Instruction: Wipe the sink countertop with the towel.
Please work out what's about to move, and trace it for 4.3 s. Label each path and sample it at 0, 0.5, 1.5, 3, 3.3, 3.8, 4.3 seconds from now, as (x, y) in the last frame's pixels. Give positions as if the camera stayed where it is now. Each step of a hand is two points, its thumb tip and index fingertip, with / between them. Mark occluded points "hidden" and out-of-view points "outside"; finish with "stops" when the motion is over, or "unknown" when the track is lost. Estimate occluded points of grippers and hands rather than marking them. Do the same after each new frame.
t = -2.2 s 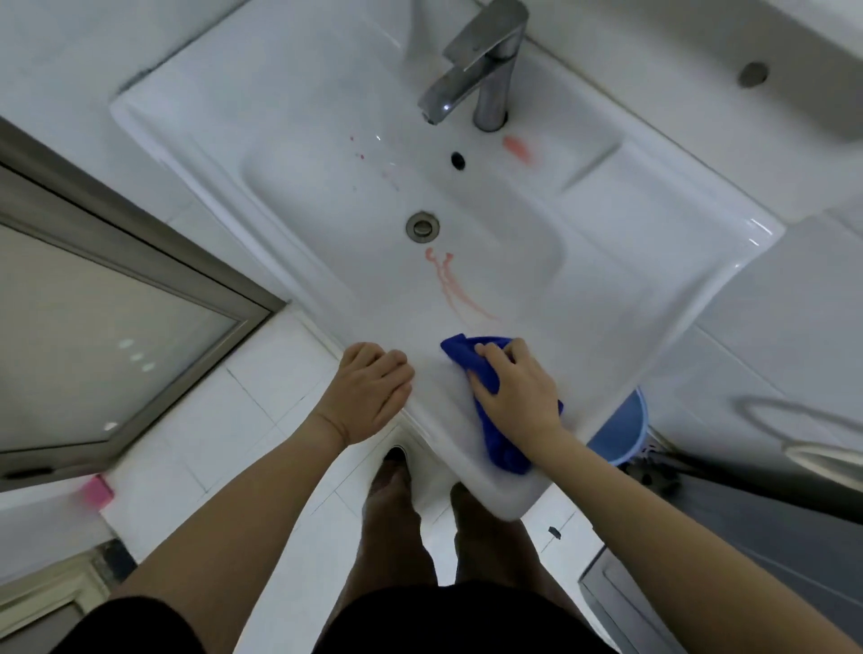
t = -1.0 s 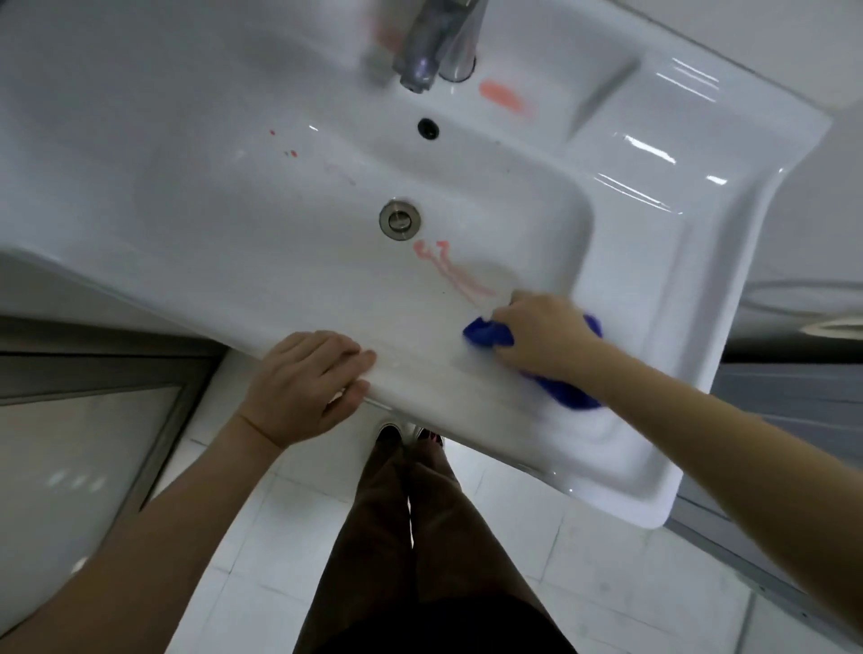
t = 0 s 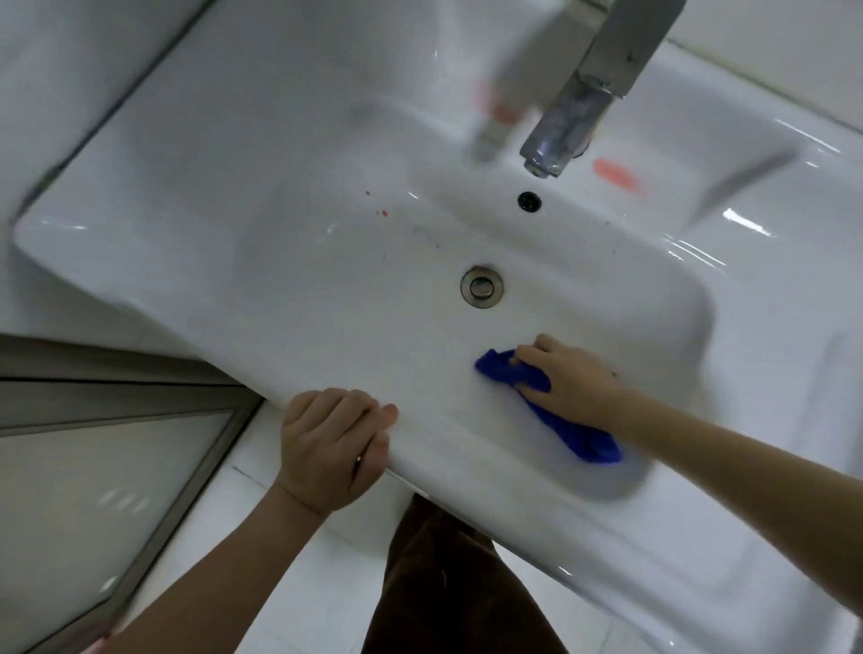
blue towel: (550, 407) (555, 445) (583, 503) (385, 295) (395, 231) (270, 194) (233, 227)
left hand: (382, 416)/(389, 404) (382, 417)/(386, 404) (384, 438)/(386, 419) (269, 352)/(271, 355) (268, 354)/(276, 357) (266, 346)/(272, 354) (267, 345)/(269, 346)
right hand: (515, 381)/(514, 359) (510, 417)/(513, 403) (550, 455)/(558, 455) (367, 269)/(385, 259) (416, 195)/(429, 200) (250, 156)/(272, 151) (190, 221)/(197, 203)

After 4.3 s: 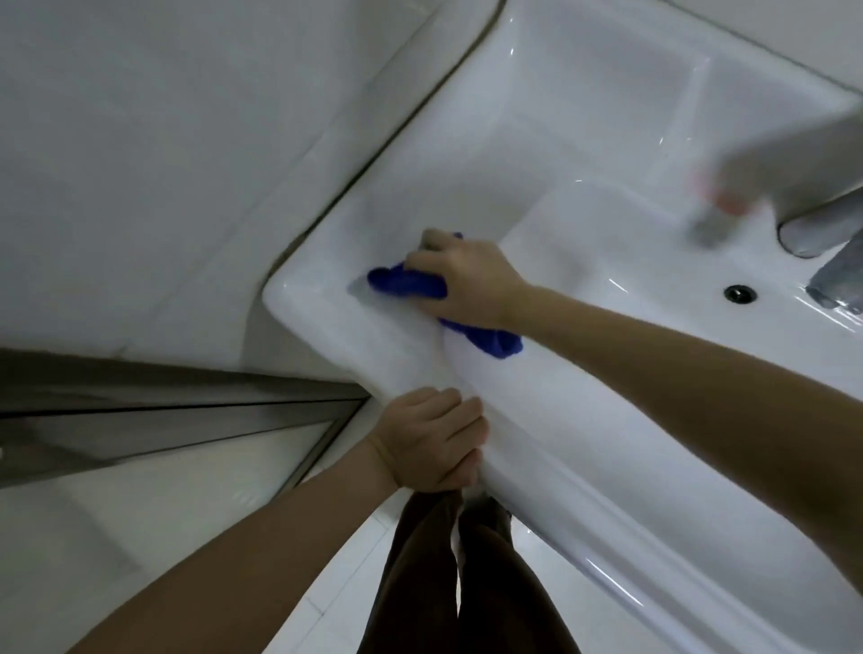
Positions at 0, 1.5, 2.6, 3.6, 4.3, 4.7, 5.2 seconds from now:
blue towel: (442, 299) (433, 290) (431, 279) (494, 219) (683, 198) (724, 222) (721, 238)
left hand: (483, 432)/(472, 425) (449, 403)/(437, 392) (442, 407)/(426, 403) (446, 403)/(430, 408) (522, 191)/(541, 152) (524, 189)/(544, 147) (525, 189)/(545, 146)
right hand: (409, 294)/(409, 273) (411, 280)/(418, 260) (405, 272)/(417, 260) (478, 188)/(496, 186) (709, 170)/(727, 177) (749, 215)/(767, 220) (746, 216)/(771, 225)

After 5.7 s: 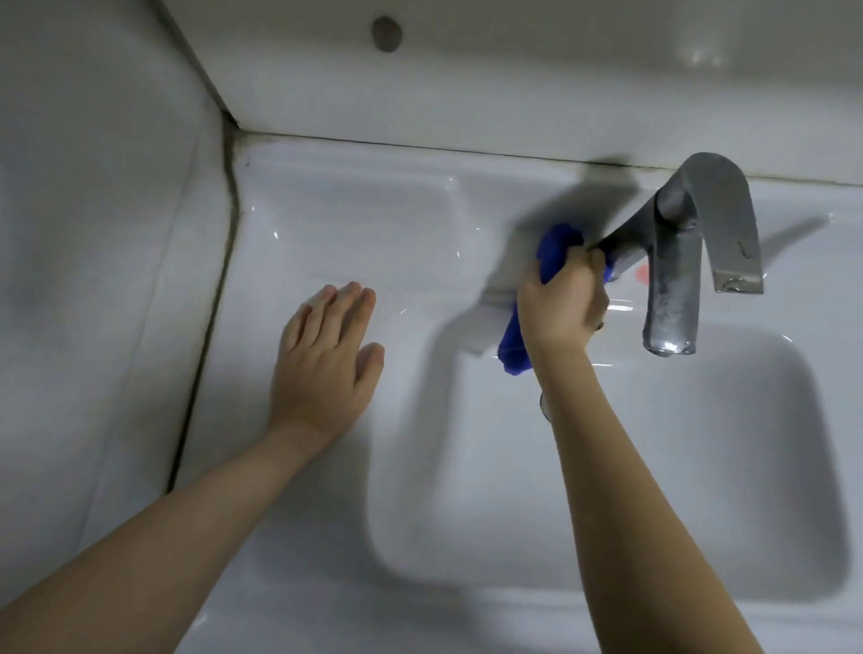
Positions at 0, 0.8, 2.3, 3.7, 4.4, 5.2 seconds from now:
blue towel: (542, 294) (471, 340) outside (693, 300) (670, 294) (756, 306)
left hand: (367, 342)/(360, 293) (368, 345)/(360, 296) outside (568, 295)/(543, 260) (574, 295)/(547, 259) (586, 289)/(540, 268)
right hand: (550, 268)/(564, 270) (470, 319)/(469, 317) outside (694, 281)/(700, 274) (664, 261)/(667, 258) (756, 300)/(767, 281)

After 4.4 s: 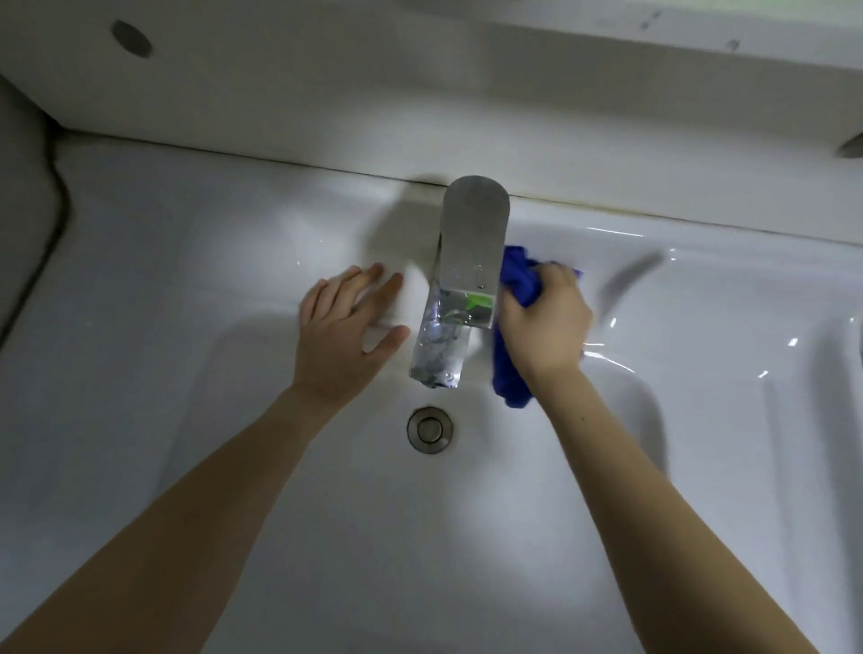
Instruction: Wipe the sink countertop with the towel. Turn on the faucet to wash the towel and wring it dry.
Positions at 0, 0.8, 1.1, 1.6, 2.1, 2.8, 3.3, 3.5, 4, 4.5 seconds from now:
blue towel: (519, 321) (607, 341) (548, 330) (548, 323) (576, 444) outside (531, 570) (459, 518) (401, 440) (399, 442)
chrome faucet handle: (472, 248) (472, 248) (472, 248) (472, 248) (472, 248) (472, 248) (477, 225) stops
left hand: (398, 314)/(395, 276) (399, 309)/(390, 285) (400, 314)/(394, 281) (391, 331)/(388, 287) (380, 367)/(389, 335) (458, 372)/(445, 372) (440, 279)/(459, 272) (339, 313)/(355, 313) (380, 409)/(406, 407) (385, 397)/(396, 382)
right hand: (511, 286)/(520, 283) (604, 335)/(621, 316) (525, 351)/(550, 323) (550, 287)/(565, 271) (573, 391)/(567, 394) (823, 645)/(758, 613) (565, 502)/(546, 492) (503, 460)/(478, 458) (437, 391)/(419, 388) (439, 397)/(430, 409)

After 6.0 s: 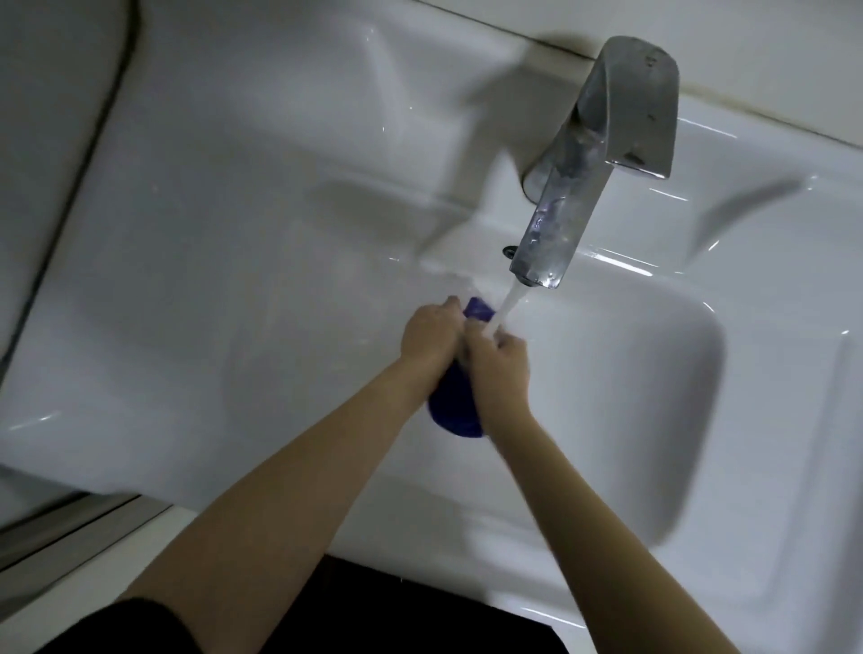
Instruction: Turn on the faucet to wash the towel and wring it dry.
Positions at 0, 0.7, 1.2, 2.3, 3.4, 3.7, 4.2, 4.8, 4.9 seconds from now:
blue towel: (460, 378) (462, 363) (478, 353) (464, 340) (419, 413) (449, 461) (475, 523) (467, 437) (472, 420)
left hand: (450, 302)/(458, 320) (452, 295)/(471, 322) (475, 309)/(495, 335) (456, 320)/(464, 291) (386, 314)/(424, 295) (435, 351)/(486, 394) (426, 446)/(539, 398) (406, 381)/(437, 377) (405, 371)/(439, 352)
right hand: (470, 326)/(465, 356) (463, 317)/(465, 346) (478, 292)/(489, 321) (666, 278)/(693, 215) (515, 367)/(442, 352) (378, 425)/(382, 380) (394, 550)/(354, 537) (413, 490)/(430, 445) (434, 477)/(447, 433)

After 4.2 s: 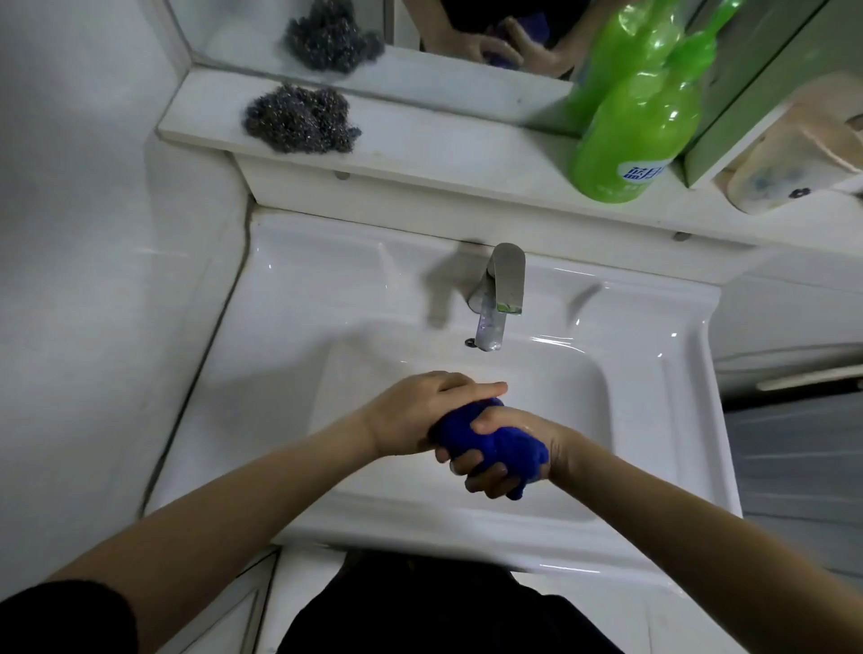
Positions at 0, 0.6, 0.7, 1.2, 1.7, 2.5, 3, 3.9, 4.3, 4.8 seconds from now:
blue towel: (488, 442) (473, 426) (474, 418) (454, 413) (451, 419) (472, 401) (479, 391) (504, 392) (486, 396) (468, 416)
left hand: (455, 431)/(502, 385) (434, 409)/(450, 403) (432, 404)/(447, 392) (438, 434)/(442, 429) (473, 437)/(465, 428) (449, 409)/(449, 391) (495, 360)/(496, 365) (475, 363)/(470, 365) (462, 385)/(477, 376) (433, 350)/(434, 332)
right hand: (461, 436)/(438, 458) (454, 454)/(457, 429) (462, 448)/(464, 421) (481, 412)/(473, 381) (483, 391)/(484, 378) (465, 432)/(474, 399) (486, 405)/(479, 376) (503, 357)/(491, 361) (501, 358)/(490, 367) (536, 427)/(532, 441)

